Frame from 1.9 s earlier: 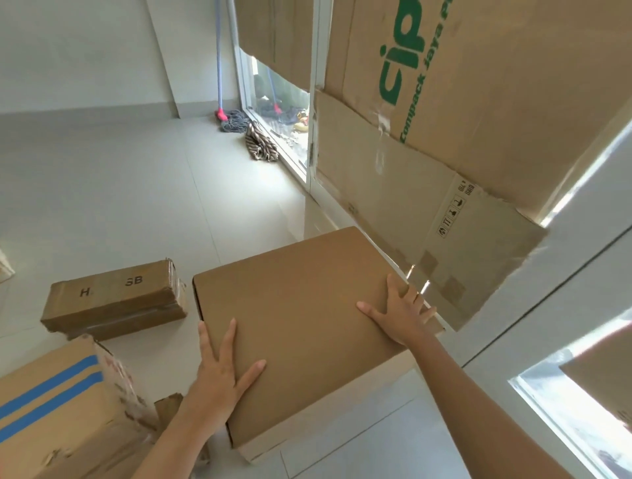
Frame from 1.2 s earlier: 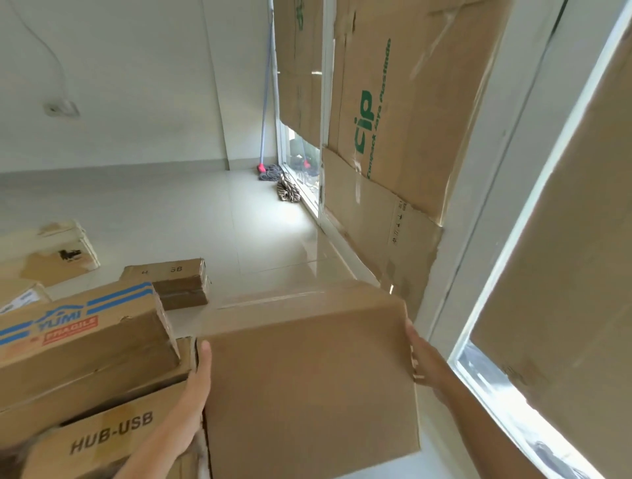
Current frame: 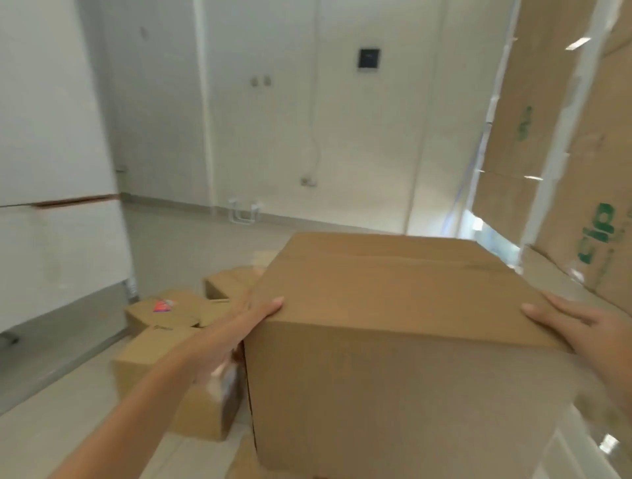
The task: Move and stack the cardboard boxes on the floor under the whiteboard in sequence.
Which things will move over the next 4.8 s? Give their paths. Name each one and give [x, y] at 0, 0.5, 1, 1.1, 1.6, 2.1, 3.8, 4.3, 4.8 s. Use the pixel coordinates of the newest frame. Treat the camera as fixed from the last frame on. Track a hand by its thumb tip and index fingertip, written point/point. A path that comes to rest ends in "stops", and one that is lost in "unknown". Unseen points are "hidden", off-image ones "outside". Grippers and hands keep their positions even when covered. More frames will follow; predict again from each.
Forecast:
YUMI fragile box with blue stripes: [303, 341] [303, 341] [303, 341] [303, 341] [303, 341] [303, 341] [317, 348] [327, 371] [338, 397]

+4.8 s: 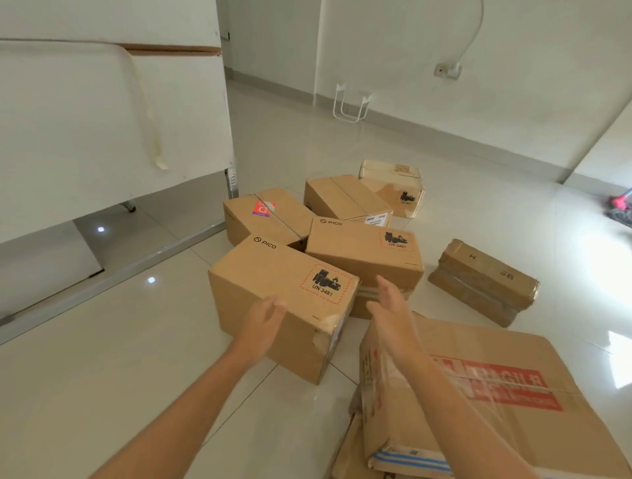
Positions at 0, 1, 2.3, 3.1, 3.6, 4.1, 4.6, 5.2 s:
brown PICO cardboard box: [281, 301] [267, 329] outside outside stops
brown PICO box with red pen marks: [365, 257] [365, 257] [365, 257] [365, 257] [357, 258] [359, 269] [360, 285] [356, 225]
left hand: [286, 301]/[287, 297] [229, 343]/[167, 306] outside outside [307, 231]/[291, 225] [337, 220]/[326, 217] [323, 226]/[319, 235] [277, 227]/[270, 196]
right hand: [368, 301]/[378, 272] [285, 347]/[338, 307] [15, 365]/[49, 318] [185, 279]/[194, 270] [377, 225]/[392, 221] [397, 223]/[402, 232] [413, 240]/[408, 252] [427, 220]/[410, 210]

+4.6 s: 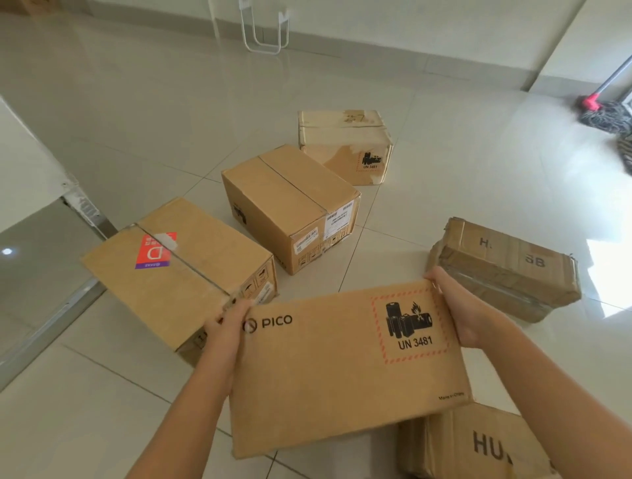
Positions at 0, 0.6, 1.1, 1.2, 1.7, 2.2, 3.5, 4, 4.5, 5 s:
brown PICO box with red pen marks: [348, 365] [347, 298] outside outside outside outside hidden hidden outside outside
PICO box with red D sticker: [178, 277] [178, 277] [178, 277] [178, 277] [178, 277] [178, 277] [187, 277] [123, 367] [121, 449] hidden
left hand: [256, 295]/[256, 307] outside/[1, 449] unknown
right hand: [420, 275]/[417, 301] [565, 412]/[477, 349] unknown

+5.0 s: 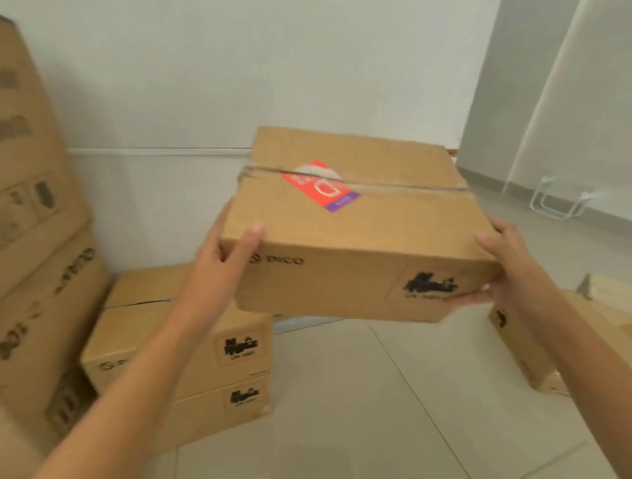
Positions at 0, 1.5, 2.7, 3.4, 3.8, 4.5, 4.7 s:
PICO box with red D sticker: [355, 225] [180, 317] stops
brown PICO box with white labels: [543, 346] [543, 346] [571, 337] [555, 337] [577, 357] [606, 401] [608, 405]
left hand: [258, 224]/[245, 196] [395, 324]/[384, 286] [566, 359]/[569, 345] [488, 328]/[493, 321] [588, 360]/[563, 349] [574, 367]/[543, 334] [572, 367]/[556, 354]
right hand: [468, 231]/[474, 218] [463, 308]/[475, 304] [604, 391]/[614, 384] outside [593, 386]/[620, 378] outside outside

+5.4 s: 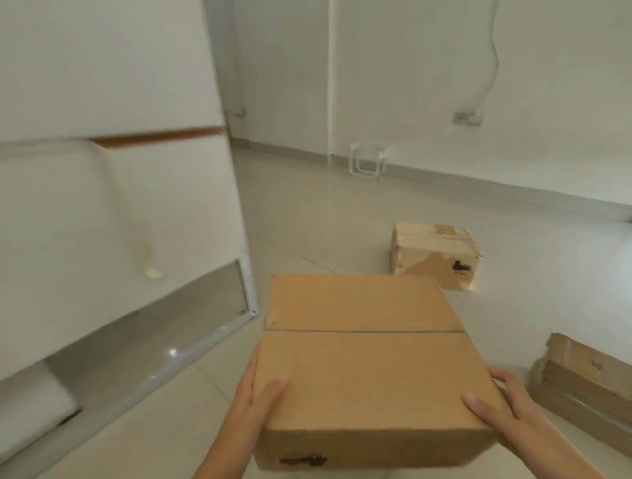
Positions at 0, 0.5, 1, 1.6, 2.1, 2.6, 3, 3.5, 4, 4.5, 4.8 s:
brown PICO box with white labels: [373, 365] [68, 384] hidden hidden outside stops

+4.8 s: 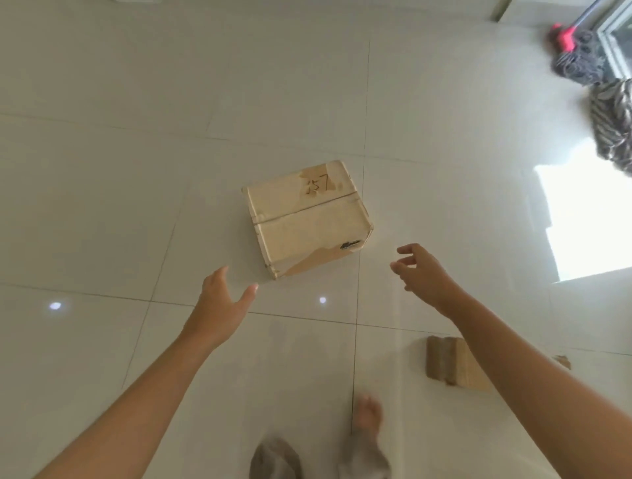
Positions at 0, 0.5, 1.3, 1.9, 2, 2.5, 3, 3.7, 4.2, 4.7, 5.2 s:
worn pale box marked 57: [307, 217] [305, 216] [337, 214] hidden hidden hidden hidden hidden hidden hidden hidden
left hand: [256, 283]/[225, 264] [284, 243]/[253, 240] [268, 241]/[246, 201] unknown
right hand: [390, 263]/[395, 252] [362, 220]/[377, 209] [433, 250]/[441, 224] unknown

